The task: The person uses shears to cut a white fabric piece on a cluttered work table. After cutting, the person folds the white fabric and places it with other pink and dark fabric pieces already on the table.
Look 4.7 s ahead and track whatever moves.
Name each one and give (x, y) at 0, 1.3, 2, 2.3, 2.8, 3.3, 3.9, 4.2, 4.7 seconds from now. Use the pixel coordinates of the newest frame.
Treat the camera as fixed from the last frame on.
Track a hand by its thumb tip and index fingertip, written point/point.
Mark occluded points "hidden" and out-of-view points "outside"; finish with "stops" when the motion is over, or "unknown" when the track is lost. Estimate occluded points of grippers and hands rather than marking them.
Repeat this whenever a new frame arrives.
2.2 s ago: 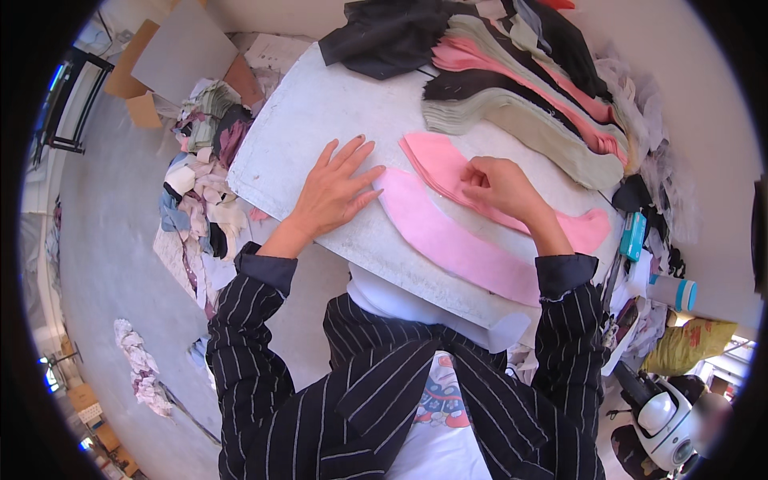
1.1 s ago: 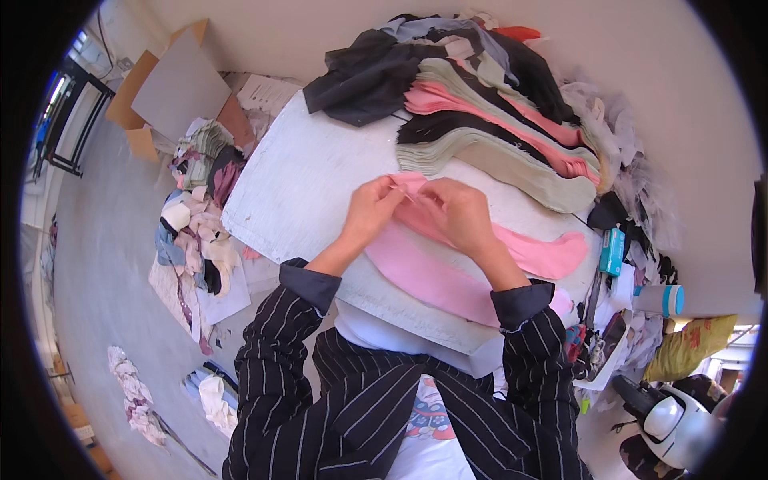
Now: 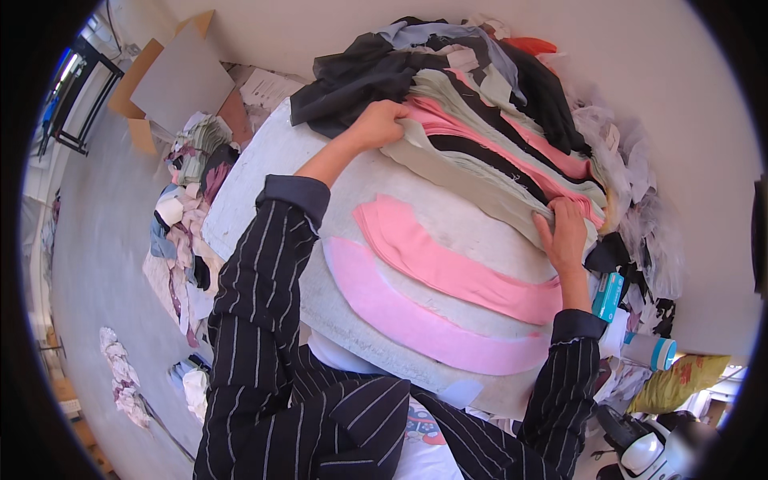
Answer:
pink curved fabric piece: (456, 274) (456, 274) (456, 274) (456, 274) (456, 274) (456, 274) (460, 268) (461, 265) (452, 256)
stack of pale green fabric pieces: (474, 182) (486, 209) (474, 191) (474, 199) (486, 192) stops
left hand: (396, 131)/(410, 125) (414, 177)/(446, 152) (403, 151)/(434, 141) (403, 157)/(449, 138) (397, 149)/(439, 131) (398, 178)/(426, 129) (351, 191)/(353, 175) (350, 223)/(357, 218) (411, 234)/(420, 227)
right hand: (536, 217)/(550, 208) (529, 240)/(546, 206) (520, 232)/(534, 206) (522, 230)/(526, 200) (522, 239)/(532, 200) (547, 250)/(554, 215) (414, 229)/(419, 226) (422, 227)/(421, 222) (423, 272)/(437, 215)

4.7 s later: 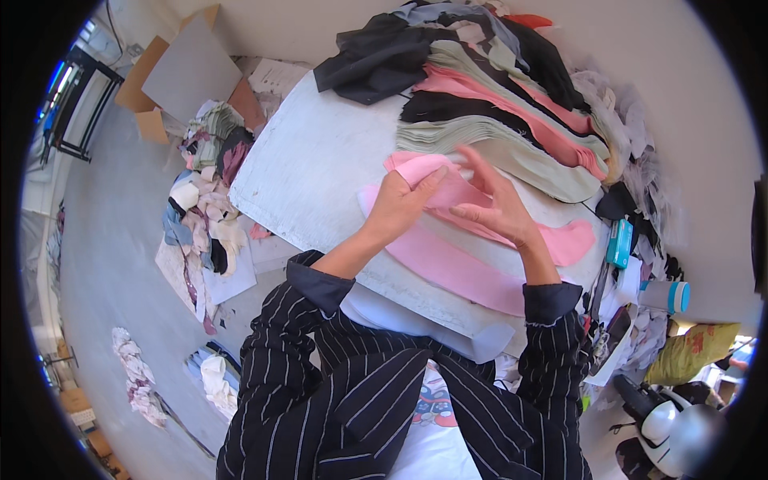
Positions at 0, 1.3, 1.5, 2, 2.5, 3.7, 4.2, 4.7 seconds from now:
pink curved fabric piece: (474, 206) (443, 270) (439, 270) (449, 283) (458, 287) (458, 287) (458, 287) (444, 281)
left hand: (443, 172)/(449, 168) (374, 200)/(366, 206) (372, 201)/(360, 197) (412, 237)/(413, 193) (454, 282)/(469, 245) (469, 322)/(498, 289) (466, 322)/(502, 295) (473, 324)/(503, 297)
right hand: (455, 210)/(462, 158) (505, 309)/(511, 277) (500, 309)/(506, 277) (512, 321)/(514, 287) (511, 301)/(524, 268) (557, 302)/(576, 280) (562, 301)/(580, 280) (554, 287)/(553, 282)

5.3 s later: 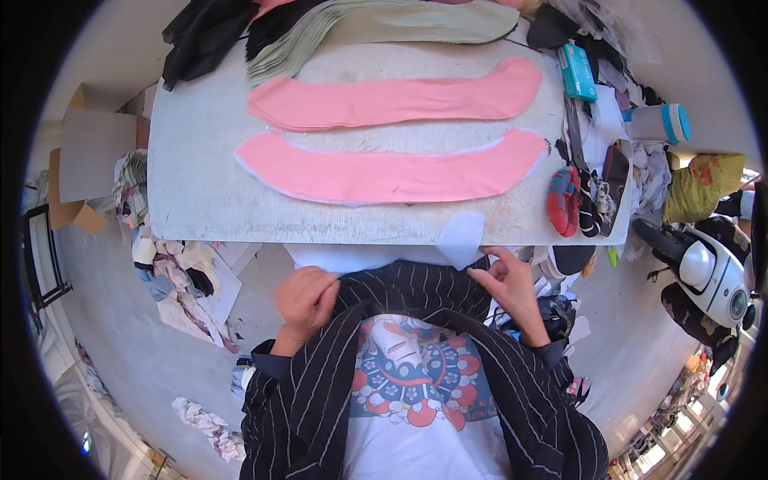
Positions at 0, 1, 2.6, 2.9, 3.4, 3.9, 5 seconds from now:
white fabric piece: (384, 256) (411, 261) (411, 268) (411, 268) (422, 274) (421, 273) (442, 281)
left hand: (335, 281)/(333, 270) (397, 263)/(387, 222) (456, 275)/(460, 251) (470, 274)/(465, 252) (465, 278)/(475, 260) (465, 279)/(479, 260) (478, 287)/(471, 277)
right hand: (476, 268)/(481, 256) (496, 245)/(486, 233) (488, 264)/(491, 256) (481, 267)/(484, 253) (492, 280)/(502, 270) (492, 272)/(503, 260) (501, 285)/(505, 260)

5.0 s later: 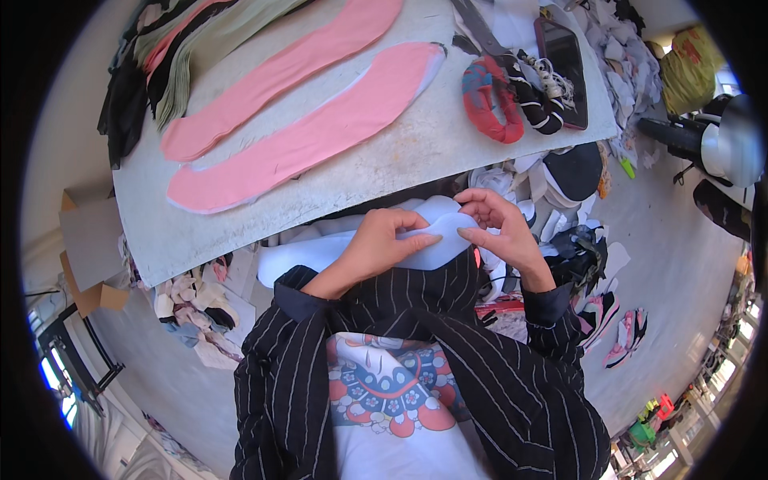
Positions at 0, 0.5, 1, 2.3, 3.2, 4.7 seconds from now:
white fabric piece: (384, 248) (394, 255) (391, 252) (413, 268) (416, 274) (423, 288)
shears with cloth-wrapped handles: (499, 72) (499, 72) (496, 70) (522, 286) (517, 292) (516, 297)
left hand: (434, 243)/(427, 234) (438, 248)/(437, 241) (439, 247)/(438, 240) (420, 269)/(428, 255) (423, 272)/(430, 261) (431, 287)/(434, 279)
right hand: (460, 232)/(458, 200) (510, 163)/(513, 135) (505, 99)/(517, 51) (528, 320)/(507, 270) (526, 314)/(508, 276) (537, 312)/(514, 279)

